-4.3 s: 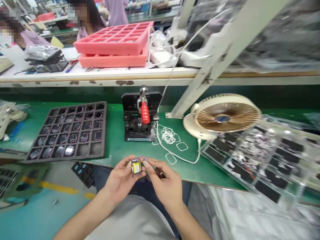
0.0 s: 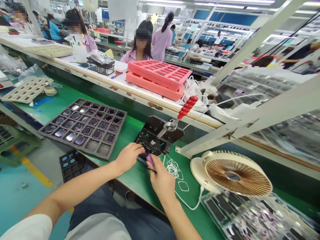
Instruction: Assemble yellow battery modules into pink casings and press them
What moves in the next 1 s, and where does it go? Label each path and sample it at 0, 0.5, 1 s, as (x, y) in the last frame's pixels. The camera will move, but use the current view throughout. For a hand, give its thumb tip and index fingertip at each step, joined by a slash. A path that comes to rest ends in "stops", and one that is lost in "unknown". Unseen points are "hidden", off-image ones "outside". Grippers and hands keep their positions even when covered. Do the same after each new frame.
pink casing: (150, 159) (110, 147) (101, 147)
right hand: (150, 162)/(150, 154) (114, 149)/(110, 143) (142, 141)/(139, 136)

